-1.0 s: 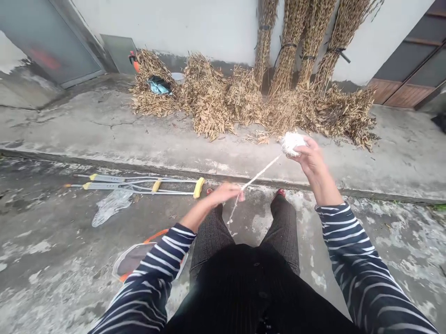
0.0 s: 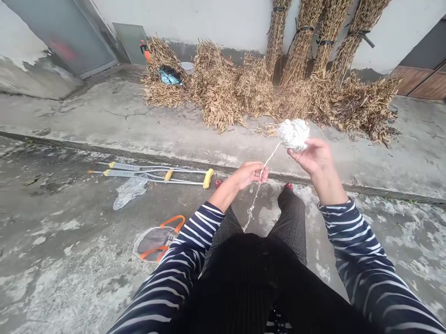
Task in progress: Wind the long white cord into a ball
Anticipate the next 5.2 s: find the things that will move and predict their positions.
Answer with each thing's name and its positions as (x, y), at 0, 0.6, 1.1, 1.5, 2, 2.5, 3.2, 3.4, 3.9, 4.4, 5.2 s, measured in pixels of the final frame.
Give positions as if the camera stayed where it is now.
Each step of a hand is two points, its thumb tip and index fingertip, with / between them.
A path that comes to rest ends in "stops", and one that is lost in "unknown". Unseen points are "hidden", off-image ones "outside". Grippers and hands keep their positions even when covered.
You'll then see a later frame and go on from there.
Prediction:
ball of white cord: (293, 135) (335, 71) (401, 38) (385, 36) (277, 139) (281, 158) (285, 143) (284, 145) (279, 150) (286, 149) (289, 139)
left hand: (266, 168)/(266, 172) (259, 183)/(257, 188) (266, 78)/(276, 90) unknown
right hand: (300, 142)/(294, 123) (339, 84)/(338, 61) unknown

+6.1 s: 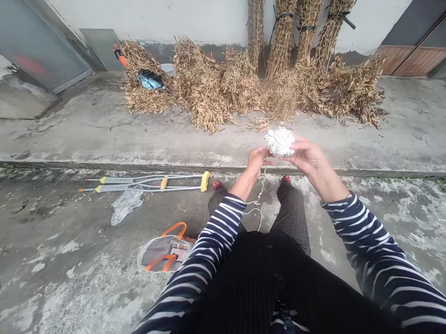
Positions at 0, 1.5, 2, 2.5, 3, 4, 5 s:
ball of white cord: (280, 141) (273, 164) (263, 179) (278, 169) (279, 171) (276, 152) (270, 141)
left hand: (270, 149)/(272, 151) (253, 162)/(254, 172) (250, 149)/(255, 155) (250, 163)/(250, 164) (267, 168)/(268, 171) (271, 172)/(271, 175) (271, 158)/(269, 160)
right hand: (286, 148)/(280, 135) (276, 170)/(271, 159) (266, 182)/(263, 171) (277, 172)/(275, 163) (279, 174)/(276, 165) (275, 160)/(272, 146) (272, 149)/(266, 135)

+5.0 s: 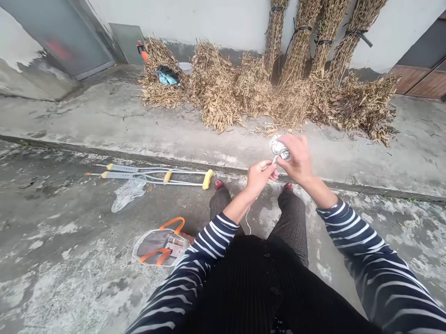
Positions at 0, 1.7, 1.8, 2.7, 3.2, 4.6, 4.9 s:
ball of white cord: (280, 148) hidden (418, 93) (306, 142) (293, 146) (269, 183) (290, 173)

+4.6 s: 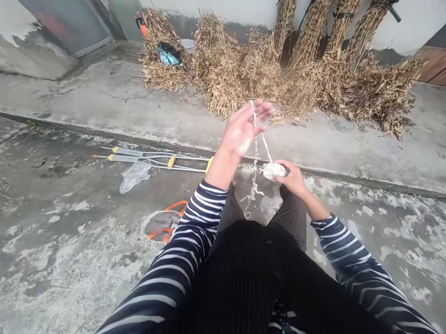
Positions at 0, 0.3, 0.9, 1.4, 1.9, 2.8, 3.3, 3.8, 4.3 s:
ball of white cord: (274, 171) (296, 161) (295, 145) (292, 146) (294, 143) (292, 145) (284, 163) (269, 173) (270, 173)
left hand: (255, 104)/(263, 103) (242, 138)/(241, 145) (282, 162)/(282, 158) (271, 153)/(274, 157) (279, 168)/(283, 166) (270, 184)/(270, 191) (252, 126)/(258, 129) (257, 127)/(260, 127) (265, 167)/(270, 161)
right hand: (275, 176)/(274, 164) (294, 168)/(292, 156) (292, 153)/(291, 138) (289, 154)/(288, 139) (292, 150)/(291, 135) (290, 153)/(287, 138) (282, 171)/(281, 156) (269, 182)/(269, 167) (276, 174)/(273, 162)

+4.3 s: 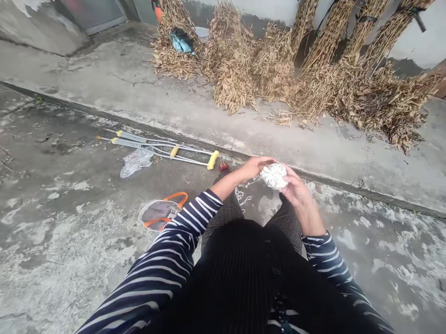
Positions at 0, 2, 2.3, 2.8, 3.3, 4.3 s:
ball of white cord: (275, 175) (433, 149) (324, 152) (321, 145) (375, 127) (315, 136)
left hand: (270, 169)/(275, 163) (276, 159)/(278, 157) (312, 156)/(313, 147) (284, 165)/(283, 167) (257, 164)/(254, 166) (266, 177)/(268, 183)
right hand: (281, 178)/(278, 165) (416, 157)/(422, 125) (335, 148)/(325, 134) (331, 152)/(329, 132) (396, 128)/(372, 100) (316, 144)/(320, 131)

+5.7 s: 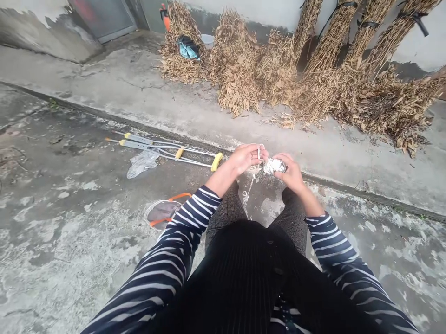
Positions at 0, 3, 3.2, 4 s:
ball of white cord: (275, 166) (396, 148) (359, 167) (341, 150)
right hand: (276, 173)/(271, 160) (406, 151)/(408, 134) (374, 165)/(378, 147) (353, 152)/(353, 133)

